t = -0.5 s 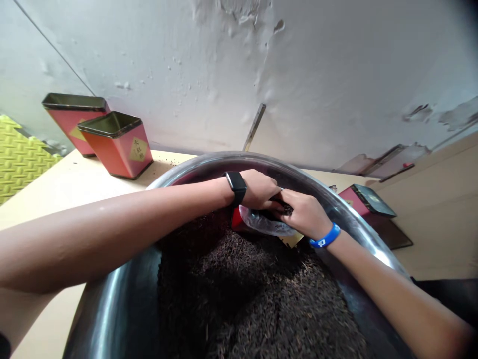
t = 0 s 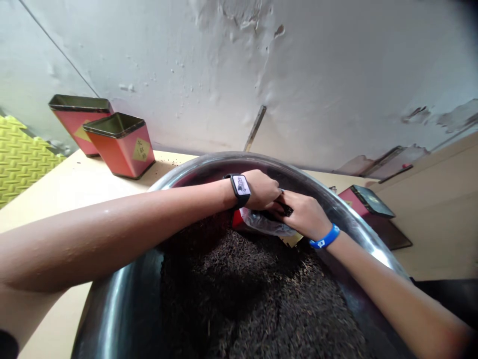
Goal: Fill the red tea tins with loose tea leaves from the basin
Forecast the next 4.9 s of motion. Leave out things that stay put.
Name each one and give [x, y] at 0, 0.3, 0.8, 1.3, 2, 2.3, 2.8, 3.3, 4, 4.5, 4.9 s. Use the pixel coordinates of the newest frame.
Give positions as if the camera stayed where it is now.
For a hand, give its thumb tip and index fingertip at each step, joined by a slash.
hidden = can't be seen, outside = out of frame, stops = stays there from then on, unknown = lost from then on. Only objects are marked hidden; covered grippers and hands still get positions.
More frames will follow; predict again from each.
red tea tin with plastic liner: [265, 219] [266, 220] [266, 219] [263, 211] [265, 209] [266, 211] [266, 224] [266, 221] [265, 224] [270, 220] [268, 213]
handful of dark tea leaves: hidden hidden hidden hidden hidden [239, 304] [267, 215] hidden hidden hidden hidden
left hand: [284, 209]/[270, 199] [285, 209]/[270, 199] [278, 204]/[274, 198] [271, 193]/[275, 193] [269, 191]/[273, 191] [270, 189]/[277, 192] [276, 192]/[283, 197] [278, 190]/[275, 196] [281, 194]/[277, 199] [281, 193]/[273, 199] [275, 188]/[271, 192]
right hand: [274, 210]/[272, 203] [275, 210]/[273, 204] [275, 209]/[274, 202] [275, 218]/[265, 206] outside/[215, 283] [236, 315]/[229, 294] [261, 219]/[257, 213] [284, 215]/[262, 208] [282, 225]/[263, 222] [241, 303]/[230, 281] [243, 331]/[238, 282]

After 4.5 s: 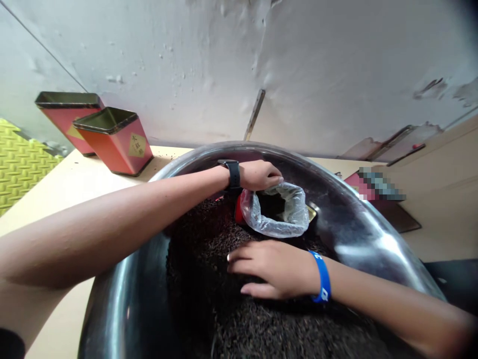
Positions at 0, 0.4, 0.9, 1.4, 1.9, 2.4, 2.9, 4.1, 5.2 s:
handful of dark tea leaves: hidden hidden [266, 271] [274, 210] [274, 210] [274, 210] hidden hidden hidden
right hand: [246, 293]/[234, 273] [250, 320]/[243, 272] [258, 285]/[258, 278] [266, 214]/[267, 207] [267, 214]/[265, 206] [267, 214]/[266, 208] [266, 211]/[269, 212] [269, 206]/[277, 214] [273, 208]/[266, 211]

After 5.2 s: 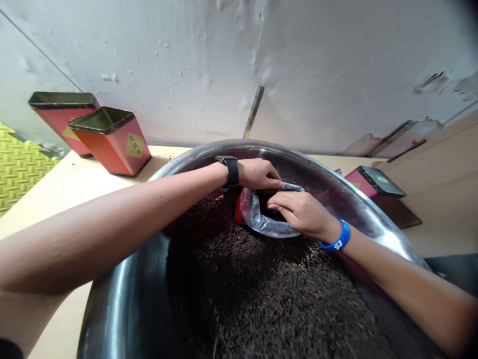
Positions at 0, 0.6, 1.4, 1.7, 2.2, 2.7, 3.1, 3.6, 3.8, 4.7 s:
right hand: [273, 206]/[266, 209] [270, 208]/[273, 215] [272, 206]/[269, 210] [273, 206]/[272, 212] [275, 205]/[272, 211] [276, 205]/[278, 214] [276, 201]/[268, 196] [263, 271]/[253, 256] [264, 278]/[257, 253] [271, 258]/[265, 255]

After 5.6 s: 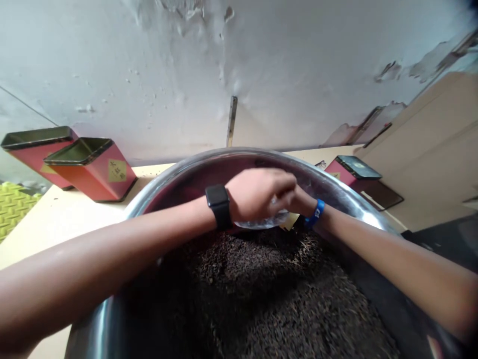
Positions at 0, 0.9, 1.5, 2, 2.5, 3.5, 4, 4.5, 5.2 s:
red tea tin with plastic liner: hidden [255, 208] [256, 216] [257, 216] [257, 216] [256, 215] [257, 215] [262, 218] [256, 206]
left hand: [291, 200]/[287, 198] [299, 301]/[307, 287] [265, 204]/[273, 201] [264, 201]/[274, 203] [265, 203]/[275, 204] [270, 203]/[268, 203] [272, 199]/[272, 201] [289, 216]/[291, 218] [308, 328]/[301, 302]

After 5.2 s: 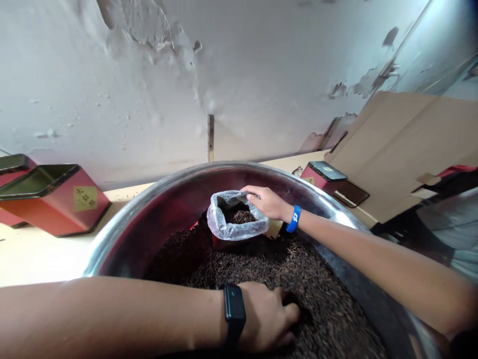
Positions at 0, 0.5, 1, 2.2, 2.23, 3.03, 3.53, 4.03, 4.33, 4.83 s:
red tea tin with plastic liner: [238, 219] [232, 208] [239, 228] [239, 228] [239, 228] [238, 227] [229, 203] [236, 218] stops
left hand: [300, 344]/[292, 315] [281, 231]/[275, 222] [247, 216]/[248, 207] [256, 210]/[252, 210] [257, 210]/[253, 211] [253, 205]/[255, 202] [292, 244]/[296, 228] outside/[368, 302] [394, 352]/[373, 308] [379, 324]/[359, 306]
right hand: [248, 196]/[238, 196] [246, 197]/[238, 198] [246, 192]/[237, 196] [246, 193]/[237, 196] [246, 192]/[237, 197] [247, 197]/[245, 204] [246, 197]/[241, 199] [248, 192]/[240, 195] stops

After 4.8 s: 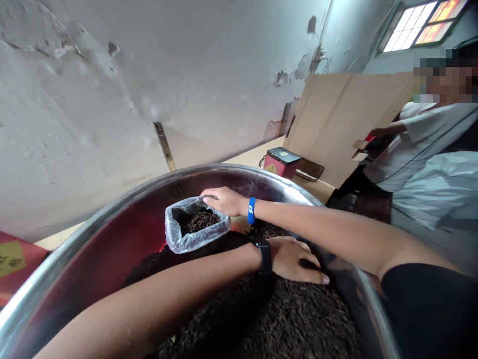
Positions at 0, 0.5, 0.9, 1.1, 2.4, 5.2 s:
left hand: [334, 287]/[322, 274] [314, 300]/[310, 290] [265, 330]/[268, 314] [243, 342]/[246, 324] outside/[241, 340] [205, 198]/[211, 192]

